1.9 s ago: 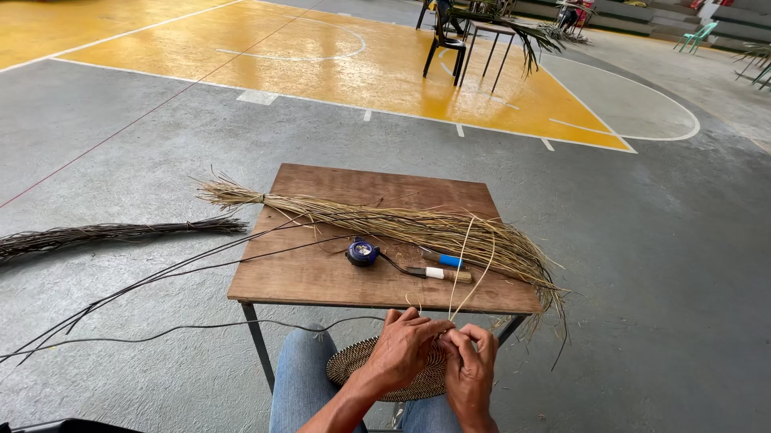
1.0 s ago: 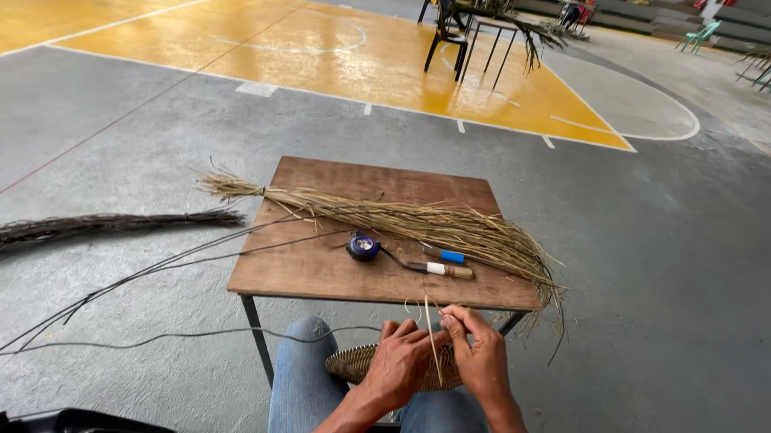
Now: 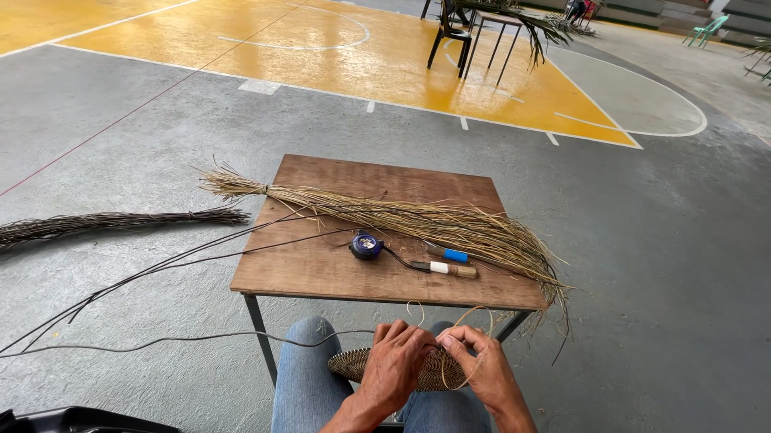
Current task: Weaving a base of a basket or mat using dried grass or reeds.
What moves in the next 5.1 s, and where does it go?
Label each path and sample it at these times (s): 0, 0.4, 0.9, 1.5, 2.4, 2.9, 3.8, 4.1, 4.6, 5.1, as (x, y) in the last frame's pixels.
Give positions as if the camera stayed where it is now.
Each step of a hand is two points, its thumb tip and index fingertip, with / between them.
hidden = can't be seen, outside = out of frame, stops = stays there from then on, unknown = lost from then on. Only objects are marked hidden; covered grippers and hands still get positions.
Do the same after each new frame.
light weaving strand: (472, 310) (487, 311) (482, 320) (470, 309) (466, 308) (504, 376) (470, 329) (464, 340) (468, 337) (472, 327)
long dark core strand: (193, 338) (198, 331) (206, 323) (211, 311) (201, 308) (205, 327) (186, 346) (187, 337) (186, 405) (195, 362)
left hand: (432, 350)/(432, 345) (437, 352)/(438, 350) (447, 351)/(447, 347) (444, 354)/(459, 345) (446, 346)/(461, 335) (446, 359)/(464, 349) (412, 376)/(401, 366) (420, 379)/(408, 360) (424, 402)/(395, 400) (428, 390)/(413, 365)
right hand: (445, 338)/(439, 343) (456, 342)/(447, 347) (491, 347)/(495, 338) (464, 330)/(461, 333) (450, 370)/(458, 352) (529, 367)/(527, 361) (452, 397)/(449, 386) (449, 396)/(446, 385) (450, 404)/(446, 394) (448, 397)/(444, 381)

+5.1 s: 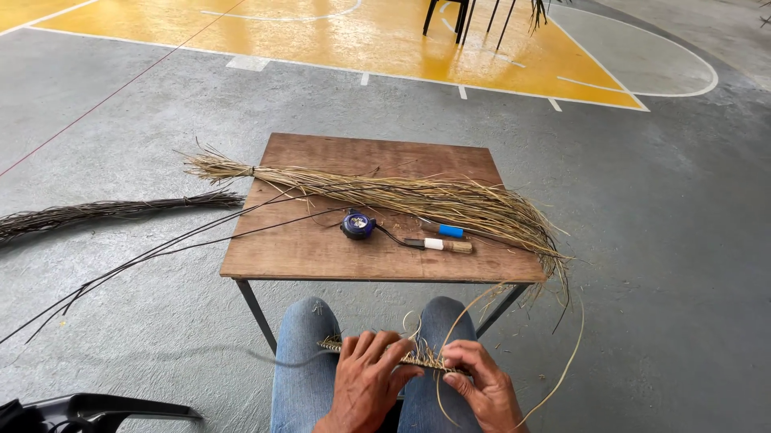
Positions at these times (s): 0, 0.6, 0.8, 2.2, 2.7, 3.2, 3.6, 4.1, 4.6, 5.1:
oval woven base: (395, 357) (392, 343) stops
light weaving strand: (470, 307) (490, 252) (478, 246) (450, 341) (461, 310) (502, 305) (493, 290) (482, 292) (481, 289) (514, 266)
long dark core strand: (187, 351) (196, 309) (194, 306) (183, 312) (184, 320) (184, 322) (185, 319) (187, 297) (186, 298) (193, 313)
left hand: (424, 371)/(409, 346) (445, 324)/(440, 322) (445, 321)/(437, 322) (441, 326)/(459, 321) (439, 326)/(449, 309) (437, 326)/(436, 324) (439, 326)/(437, 325) (441, 326)/(437, 321) (444, 324)/(436, 321) (443, 330)/(439, 330)
right hand: (446, 376)/(443, 361) (459, 338)/(466, 326) (464, 317)/(465, 317) (506, 318)/(504, 301) (460, 309)/(458, 303) (456, 316)/(454, 312) (453, 318)/(442, 320) (445, 345)/(445, 330) (447, 340)/(445, 330) (493, 268)/(485, 265)

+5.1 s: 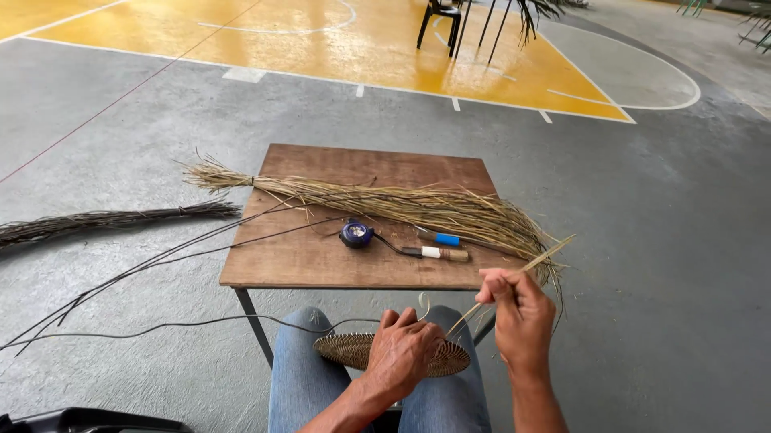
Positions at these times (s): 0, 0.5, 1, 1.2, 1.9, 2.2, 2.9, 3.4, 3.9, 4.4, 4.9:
light weaving strand: (512, 277) (473, 238) (470, 347) (457, 383) (447, 341) (485, 395) (470, 298) (474, 265) (488, 251) (463, 246) (520, 356)
long dark core strand: (193, 324) (190, 308) (184, 309) (183, 306) (175, 328) (178, 326) (185, 305) (192, 307) (184, 320) (186, 309) (179, 310)
left hand: (443, 340)/(438, 340) (432, 329)/(451, 319) (434, 321)/(450, 317) (430, 322)/(449, 319) (434, 334)/(435, 322) (435, 333)/(433, 325) (439, 323)/(433, 324) (438, 325)/(431, 326) (433, 329)/(433, 326) (429, 321)/(445, 314) (430, 321)/(446, 313)
right hand: (492, 278)/(484, 276) (471, 309)/(475, 296) (501, 370)/(492, 358) (556, 354)/(542, 332) (450, 317)/(447, 311) (450, 320)/(446, 318) (442, 347)/(450, 331) (441, 345)/(450, 315) (449, 305)/(447, 307) (455, 321)/(457, 313) (567, 398)/(557, 385)

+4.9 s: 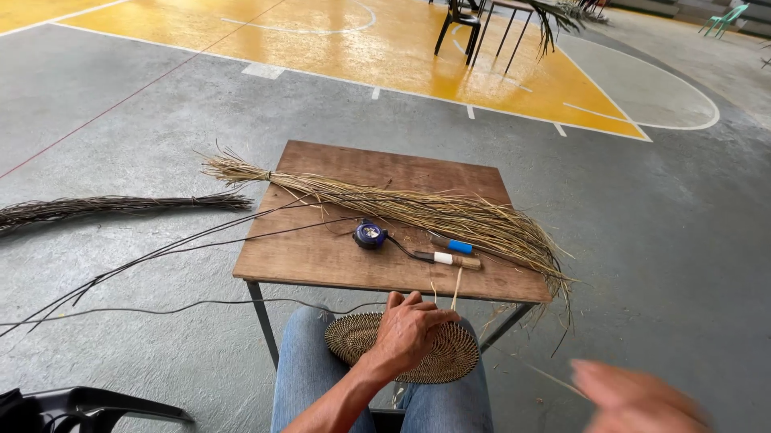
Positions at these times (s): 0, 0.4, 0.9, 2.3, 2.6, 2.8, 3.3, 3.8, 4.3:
oval woven base: (402, 348) (396, 365) (399, 363) stops
light weaving strand: (530, 367) (489, 354) (514, 399) (493, 336) (494, 348) (484, 353) (473, 363) (472, 361) (463, 362)
long dark core strand: (196, 302) (192, 319) (202, 330) (205, 338) (208, 342) (208, 345) (207, 355) (206, 363) (205, 357)
left hand: (441, 327)/(457, 320) (444, 347)/(464, 335) (438, 351)/(441, 338) (437, 366)/(435, 340) (437, 372)/(432, 349) (437, 379)/(432, 368) (434, 391)/(428, 379) (433, 388)/(416, 379) (426, 385)/(418, 371)
right hand: (577, 412)/(568, 399) (471, 321)/(467, 305) (466, 336)/(464, 332) (456, 356)/(444, 362) (456, 358)/(444, 367) (513, 352)/(508, 346) (451, 396)/(455, 390) (446, 390)/(453, 389) (444, 397)/(447, 387)

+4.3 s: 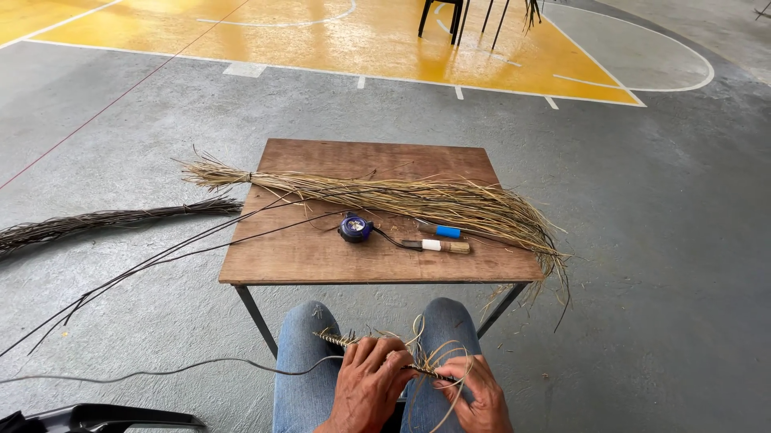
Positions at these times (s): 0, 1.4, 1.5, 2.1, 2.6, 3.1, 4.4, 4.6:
light weaving strand: (454, 346) (470, 283) (472, 284) (452, 318) (475, 256) (467, 258) (450, 290) (436, 327)
long dark core strand: (187, 367) (190, 321) (193, 320) (191, 319) (192, 319) (189, 309) (186, 327) (183, 341)
left hand: (416, 373)/(407, 360) (443, 324)/(455, 317) (445, 323)/(454, 314) (442, 325)/(451, 317) (435, 314)/(434, 309) (433, 312)/(433, 311) (432, 322)/(443, 314) (430, 337)/(442, 323)
right hand: (437, 383)/(440, 372) (476, 311)/(474, 303) (453, 332)/(459, 321) (487, 330)/(484, 325) (475, 315)/(472, 299) (448, 330)/(449, 318) (423, 342)/(429, 326) (442, 297)/(439, 286)

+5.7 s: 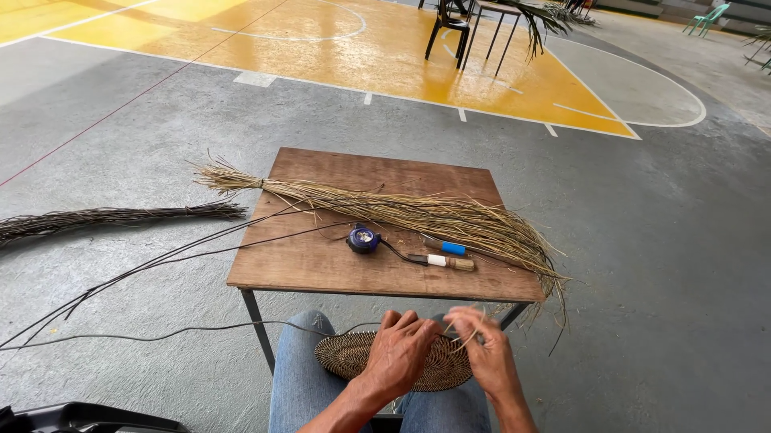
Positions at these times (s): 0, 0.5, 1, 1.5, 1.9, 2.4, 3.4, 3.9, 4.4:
light weaving strand: (464, 331) (473, 304) (466, 298) (461, 295) (471, 287) (485, 334) (459, 261) (456, 305) (451, 357)
long dark core strand: (193, 328) (202, 317) (205, 314) (200, 314) (193, 316) (197, 326) (200, 316) (202, 314) (192, 336)
left hand: (434, 337)/(436, 334) (442, 328)/(440, 327) (435, 339)/(459, 331) (437, 333)/(453, 324) (438, 332)/(451, 322) (441, 331)/(448, 322) (438, 326)/(449, 322) (437, 317)/(447, 315) (434, 342)/(434, 333)
right hand: (459, 326)/(450, 325) (465, 335)/(469, 329) (454, 314)/(454, 318) (449, 343)/(453, 338) (450, 343)/(450, 329) (517, 317)/(509, 307) (451, 336)/(456, 325) unknown

